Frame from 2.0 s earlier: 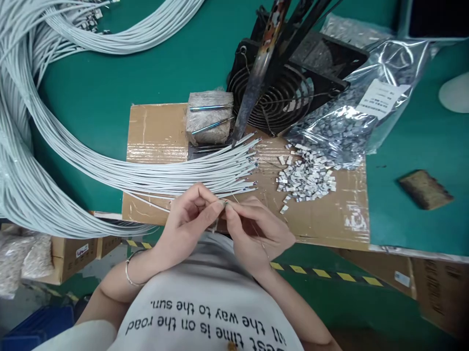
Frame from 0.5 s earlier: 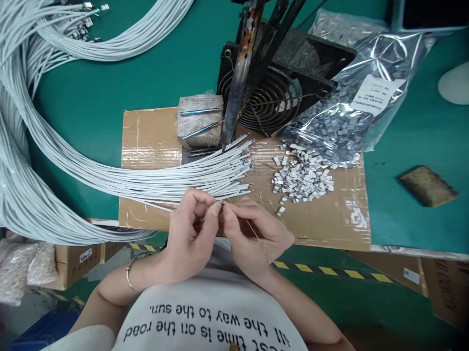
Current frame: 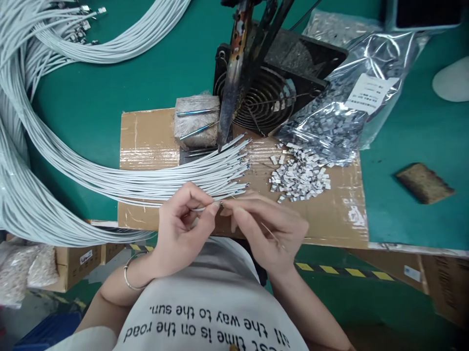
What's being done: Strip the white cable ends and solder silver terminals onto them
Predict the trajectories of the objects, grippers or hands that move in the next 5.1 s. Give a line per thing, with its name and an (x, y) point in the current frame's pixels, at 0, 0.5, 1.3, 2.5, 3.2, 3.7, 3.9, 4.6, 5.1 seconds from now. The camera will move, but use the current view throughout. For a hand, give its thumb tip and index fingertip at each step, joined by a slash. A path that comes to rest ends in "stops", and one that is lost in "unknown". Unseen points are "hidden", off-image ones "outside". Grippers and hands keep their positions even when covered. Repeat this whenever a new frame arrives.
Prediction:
white cable: (148, 206) (153, 208) (138, 208) (141, 198) (142, 199) (142, 198) (141, 198) (146, 192) (146, 190)
thin solder wire: (270, 233) (263, 239) (316, 233) (271, 207) (281, 203) (269, 210) (267, 207) (273, 189) (272, 187)
small silver terminal: hidden hidden (279, 207) (220, 186) (222, 181) (220, 171) (218, 166) (223, 152) (223, 151)
left hand: (218, 203)/(212, 213) (218, 207)/(212, 220) (209, 189)/(204, 199) (211, 187)/(211, 193) (211, 183)/(211, 188) (210, 174)/(208, 179) (210, 170)/(208, 175) (214, 156)/(212, 161) (212, 156)/(212, 161)
right hand: (232, 207)/(220, 209) (230, 201)/(232, 221) (270, 207)/(276, 202) (226, 184)/(219, 184) (255, 174)/(236, 163) (242, 180)/(240, 187) (240, 178)/(242, 188) (240, 166)/(244, 171) (238, 165)/(243, 170)

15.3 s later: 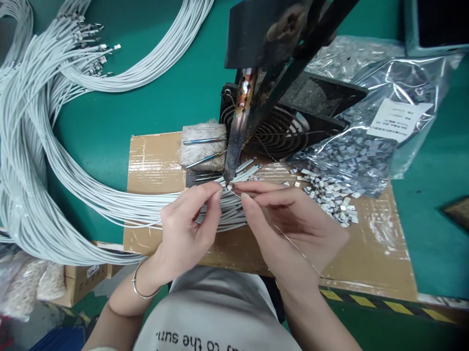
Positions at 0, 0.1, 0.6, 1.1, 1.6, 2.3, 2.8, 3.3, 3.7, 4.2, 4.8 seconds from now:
white cable: (149, 226) (149, 225) (150, 227) (148, 228) (148, 228) (153, 222) (154, 220) (155, 219) (155, 219) (153, 221) (153, 222)
thin solder wire: (284, 235) (284, 235) (271, 231) (267, 245) (291, 251) (283, 247) stops
right hand: (243, 199)/(247, 207) (244, 199)/(247, 206) (241, 198)/(230, 187) (235, 204)/(221, 196) (256, 205)/(255, 217) (249, 212)/(251, 219) (248, 209)/(247, 219) (249, 207)/(247, 215) (247, 207)/(244, 213) stops

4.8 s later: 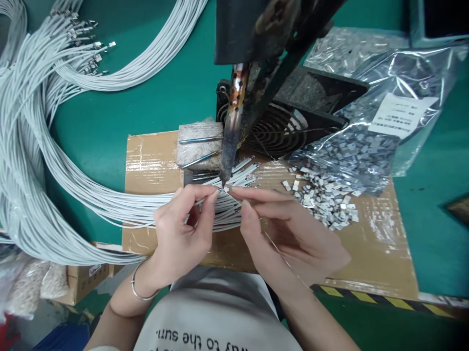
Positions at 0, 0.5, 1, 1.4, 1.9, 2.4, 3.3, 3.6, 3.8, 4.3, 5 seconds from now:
white cable: (145, 226) (143, 230) (146, 258) (144, 273) (147, 270) (147, 256) stops
white cable: hidden hidden hidden hidden hidden (215, 236) (154, 247) stops
thin solder wire: (278, 251) (282, 251) (278, 266) (288, 285) (318, 281) (410, 313) (339, 283) (305, 288) (303, 290) (308, 290) (310, 285)
small silver terminal: (226, 189) (228, 193) (233, 228) (235, 246) (245, 277) (240, 262) stops
left hand: (214, 197)/(219, 196) (215, 203)/(222, 203) (215, 236)/(225, 239) (217, 260)/(224, 260) (225, 277)/(232, 282) (194, 237)/(199, 240) (236, 241)/(230, 244) (235, 238)/(229, 248) (236, 237)/(225, 247) (229, 242)/(224, 249) (227, 239)/(221, 246)
right hand: (243, 207)/(238, 213) (246, 208)/(243, 217) (245, 229)/(242, 243) (242, 240)/(246, 270) (319, 243)/(256, 250) (367, 238)/(309, 238) (279, 227)/(278, 223) (244, 241)/(239, 243) (240, 243)/(234, 245) (239, 244)/(233, 245) (237, 246)/(234, 253)

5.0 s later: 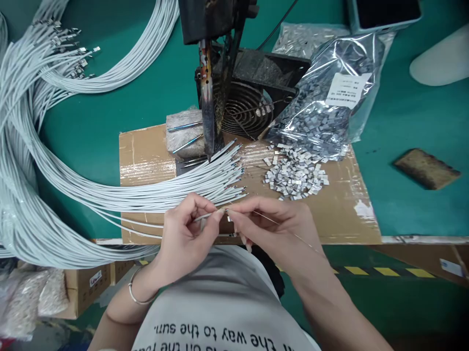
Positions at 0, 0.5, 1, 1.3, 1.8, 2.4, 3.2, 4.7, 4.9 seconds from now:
white cable: (150, 224) (149, 224) (147, 223) (147, 223) (148, 223) (146, 223) (146, 222) (141, 218) (141, 213)
thin solder wire: (287, 230) (257, 234) (290, 228) (282, 235) (280, 236) (285, 224) (290, 228) (272, 220) (276, 218)
small silver terminal: (229, 218) (232, 214) (236, 210) (227, 213) (223, 210) (224, 212) (222, 209) (215, 183) (215, 178)
left hand: (219, 212)/(215, 218) (215, 201)/(212, 210) (214, 203)/(213, 209) (213, 205)/(213, 212) (214, 206)/(214, 213) (214, 209)/(214, 213) (215, 210)/(213, 214) (210, 191)/(203, 191) (210, 185)/(204, 186)
right hand: (227, 213)/(225, 219) (221, 212)/(213, 212) (239, 206)/(231, 209) (231, 211)/(224, 213) (231, 213)/(223, 215) (234, 201)/(229, 205) (227, 205)/(222, 203) (236, 192)/(242, 201) (233, 191)/(241, 198)

